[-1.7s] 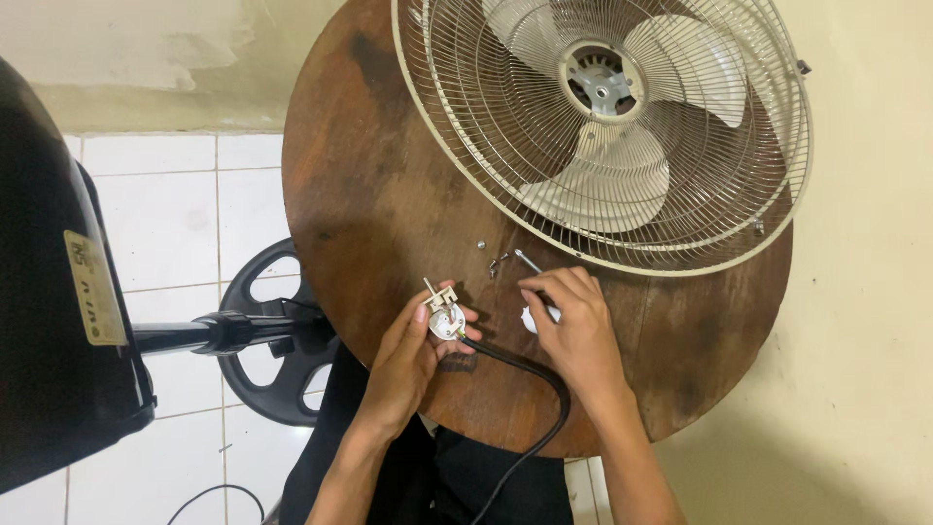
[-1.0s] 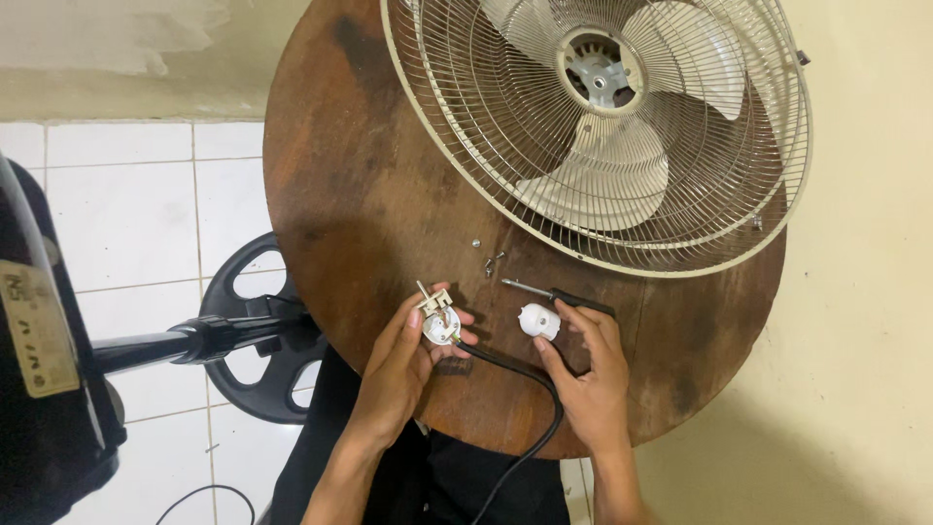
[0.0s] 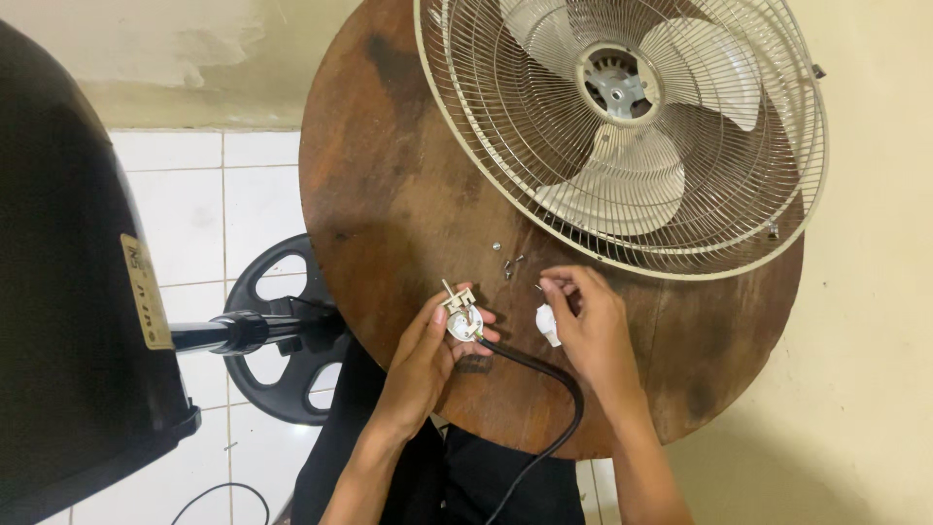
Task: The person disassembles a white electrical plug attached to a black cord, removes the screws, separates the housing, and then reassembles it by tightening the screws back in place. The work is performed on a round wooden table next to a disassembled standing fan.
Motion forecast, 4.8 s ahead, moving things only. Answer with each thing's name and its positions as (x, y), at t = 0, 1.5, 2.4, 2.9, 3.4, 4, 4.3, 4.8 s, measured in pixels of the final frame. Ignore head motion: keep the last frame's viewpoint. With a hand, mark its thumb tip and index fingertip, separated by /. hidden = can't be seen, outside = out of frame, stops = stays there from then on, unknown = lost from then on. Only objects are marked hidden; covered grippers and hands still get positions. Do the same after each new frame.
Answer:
white plug body with black cord: (464, 318) (464, 318) (494, 314) (494, 306) (497, 298) stops
white plug cover: (548, 324) (565, 307) (549, 312) (542, 312) (546, 316) (550, 321) stops
black-handled screwdriver: (573, 299) hidden hidden hidden hidden (640, 337) (623, 338) (614, 330)
left hand: (438, 307)/(475, 287) (441, 306)/(478, 286) (484, 312)/(488, 300) (496, 311)/(468, 265) (547, 331)/(544, 292) (550, 335)/(546, 310) stops
right hand: (548, 287)/(551, 277) (570, 315)/(571, 312) (567, 326)/(571, 321) (565, 333)/(562, 321) (604, 288)/(629, 258) (673, 365)/(670, 350) (660, 350)/(659, 339) (632, 339)/(646, 323)

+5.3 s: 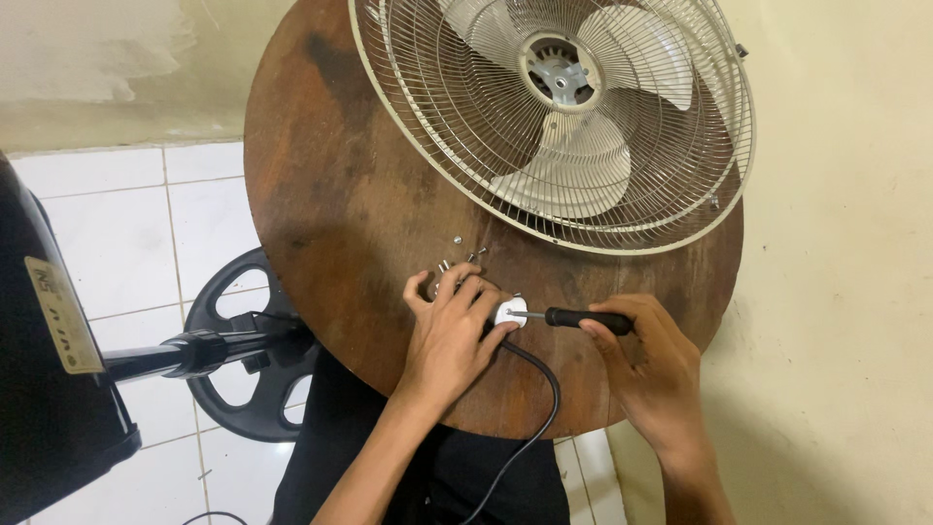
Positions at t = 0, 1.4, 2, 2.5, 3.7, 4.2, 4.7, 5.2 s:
white plug cover: (512, 312) (512, 315) (510, 314) (512, 316) (513, 339) (498, 325) (500, 326) (510, 314)
black-handled screwdriver: (569, 316) (553, 322) (543, 333) (551, 323) (571, 310) (552, 328) (554, 323) (601, 331)
left hand: (516, 326)/(508, 300) (517, 330)/(509, 304) (511, 331)/(506, 305) (515, 331)/(508, 305) (541, 332)/(545, 305) (535, 345)/(535, 313) (533, 347)/(543, 311) (535, 347)/(493, 295)
right hand: (583, 324)/(601, 308) (554, 340)/(556, 312) (532, 344)/(534, 315) (555, 337)/(547, 321) (558, 330)/(556, 292) (538, 347)/(541, 308) (547, 344)/(544, 295) (637, 338)/(644, 320)

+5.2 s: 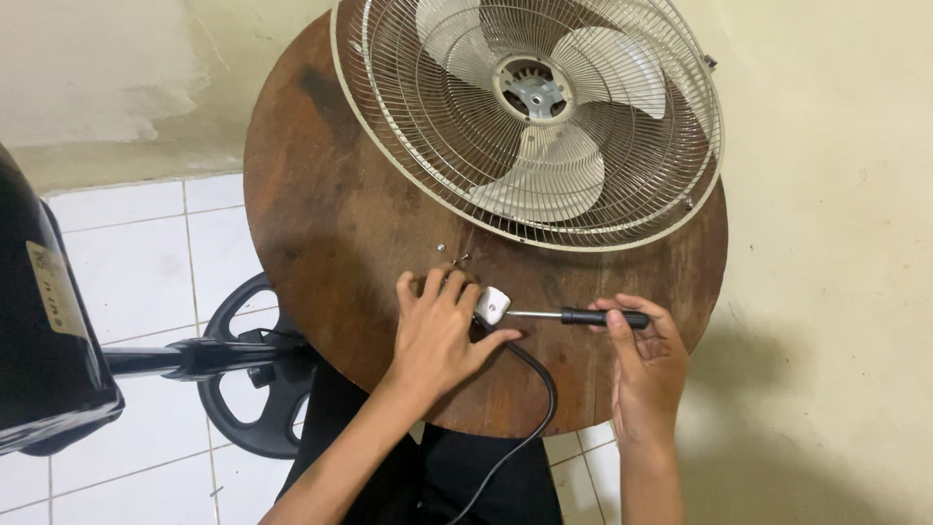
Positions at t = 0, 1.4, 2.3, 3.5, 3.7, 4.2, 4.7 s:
white plug cover: (491, 306) (495, 275) (435, 287) (406, 309) stops
black-handled screwdriver: (577, 316) (569, 327) (581, 312) (552, 295) stops
small metal screw: hidden hidden (498, 305) (493, 302) (487, 299) (402, 320) hidden
left hand: (516, 335)/(474, 289) (467, 293)/(490, 284) (440, 289)/(435, 274) (419, 331)/(377, 286) (413, 328)/(391, 295) (399, 324)/(393, 295) (396, 329)/(393, 300)
right hand: (610, 319)/(617, 303) (599, 337)/(606, 323) (609, 323)/(611, 318) (500, 310)/(505, 303) (498, 310)/(504, 305) (414, 335)/(419, 322) (400, 321)/(407, 309)

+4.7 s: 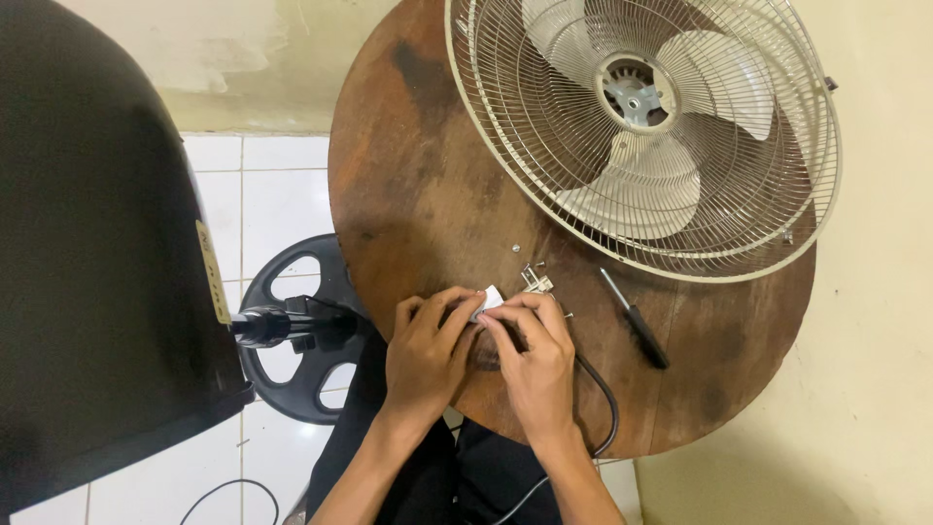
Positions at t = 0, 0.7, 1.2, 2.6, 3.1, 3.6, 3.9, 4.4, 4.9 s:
white plug cover: (488, 302) (474, 300) (481, 302) (422, 302) (456, 312) (505, 329) (510, 332) stops
small metal screw: hidden hidden hidden hidden (468, 334) (498, 339) (515, 342) stops
left hand: (476, 326)/(480, 296) (473, 325)/(462, 287) (474, 323)/(477, 290) (422, 328)/(408, 293) (452, 337)/(443, 306) (499, 354)/(494, 327) (508, 357)/(500, 322) stops
right hand: (485, 319)/(494, 308) (496, 359)/(505, 349) (487, 349)/(493, 335) (438, 326)/(446, 304) (475, 343)/(477, 335) (509, 352)/(512, 336) (518, 355)/(524, 337) (518, 348)/(530, 330) (521, 346)/(531, 310)

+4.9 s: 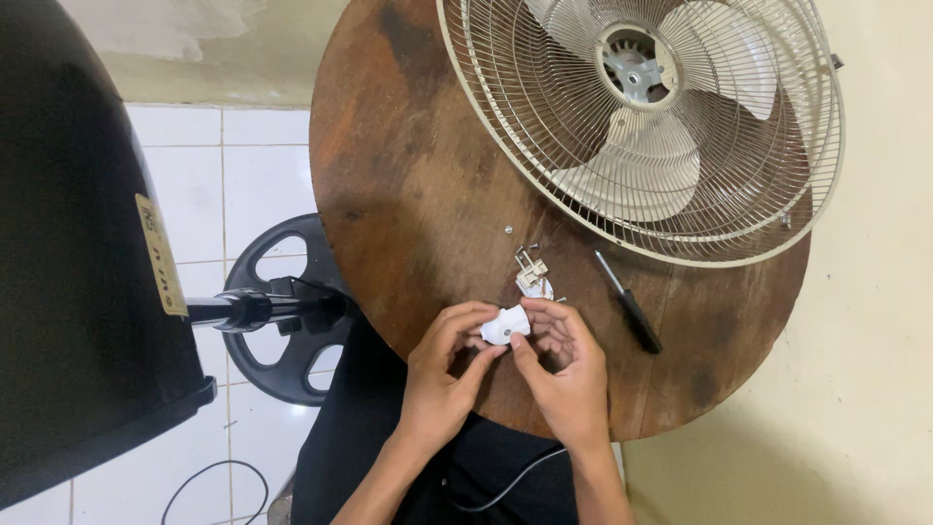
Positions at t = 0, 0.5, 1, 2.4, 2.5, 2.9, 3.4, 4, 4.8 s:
white plug cover: (504, 325) (511, 329) (513, 331) (529, 326) (529, 327) (528, 318) (507, 329) stops
small metal screw: (506, 332) (510, 333) (515, 333) (487, 375) (485, 375) (513, 364) (522, 354) (505, 338) (507, 333)
left hand: (497, 349)/(492, 315) (501, 353)/(503, 319) (517, 366)/(487, 296) (500, 337)/(535, 308) (505, 344)/(538, 313) (520, 339)/(533, 313) (496, 333)/(488, 329) (495, 325)/(490, 342) (497, 327)/(490, 341)
right hand: (512, 338)/(522, 301) (512, 339)/(523, 306) (528, 340)/(531, 306) (489, 389)/(494, 365) (489, 384)/(493, 367) (517, 373)/(521, 366) (531, 365)/(530, 348) (506, 343)/(512, 333) (510, 338)/(518, 323)

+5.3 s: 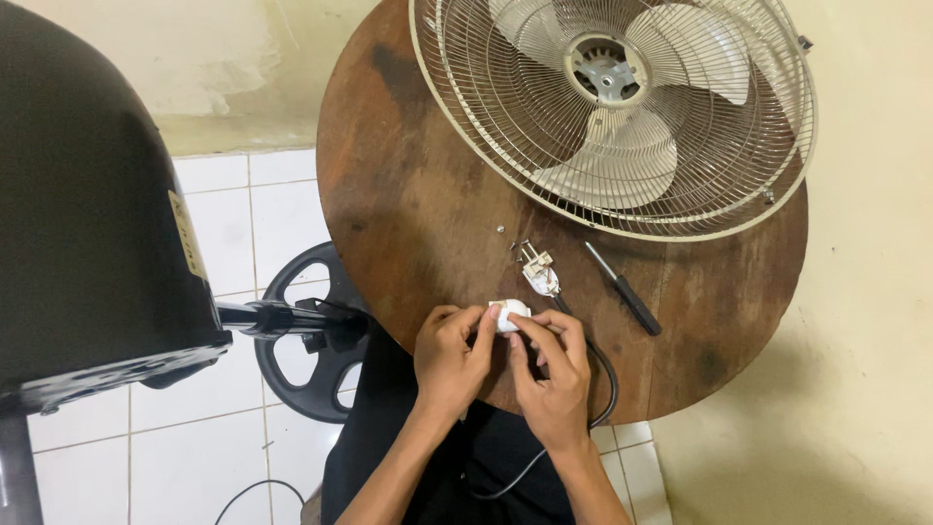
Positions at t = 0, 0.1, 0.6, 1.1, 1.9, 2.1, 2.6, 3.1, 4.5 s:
white plug cover: (509, 314) (509, 314) (511, 314) (511, 308) (504, 299) (507, 299) (508, 311) (523, 317) (548, 349)
black-handled screwdriver: (622, 287) (622, 287) (627, 288) (568, 358) (547, 351) (551, 350) (550, 383) (561, 396) (574, 427)
left hand: (498, 311)/(495, 321) (498, 311)/(500, 320) (500, 310)/(500, 326) (501, 307)/(500, 314) (498, 306)/(497, 306) (498, 306)/(495, 306) (497, 330)/(494, 317) (509, 339)/(504, 319) (529, 356)/(515, 362)
right hand: (512, 340)/(517, 314) (526, 337)/(537, 311) (630, 304)/(642, 294) (575, 381)/(580, 354) (548, 366)/(561, 357) (555, 362)/(565, 363) (555, 401)/(553, 387) (560, 419)/(572, 413) (562, 447)/(579, 425)

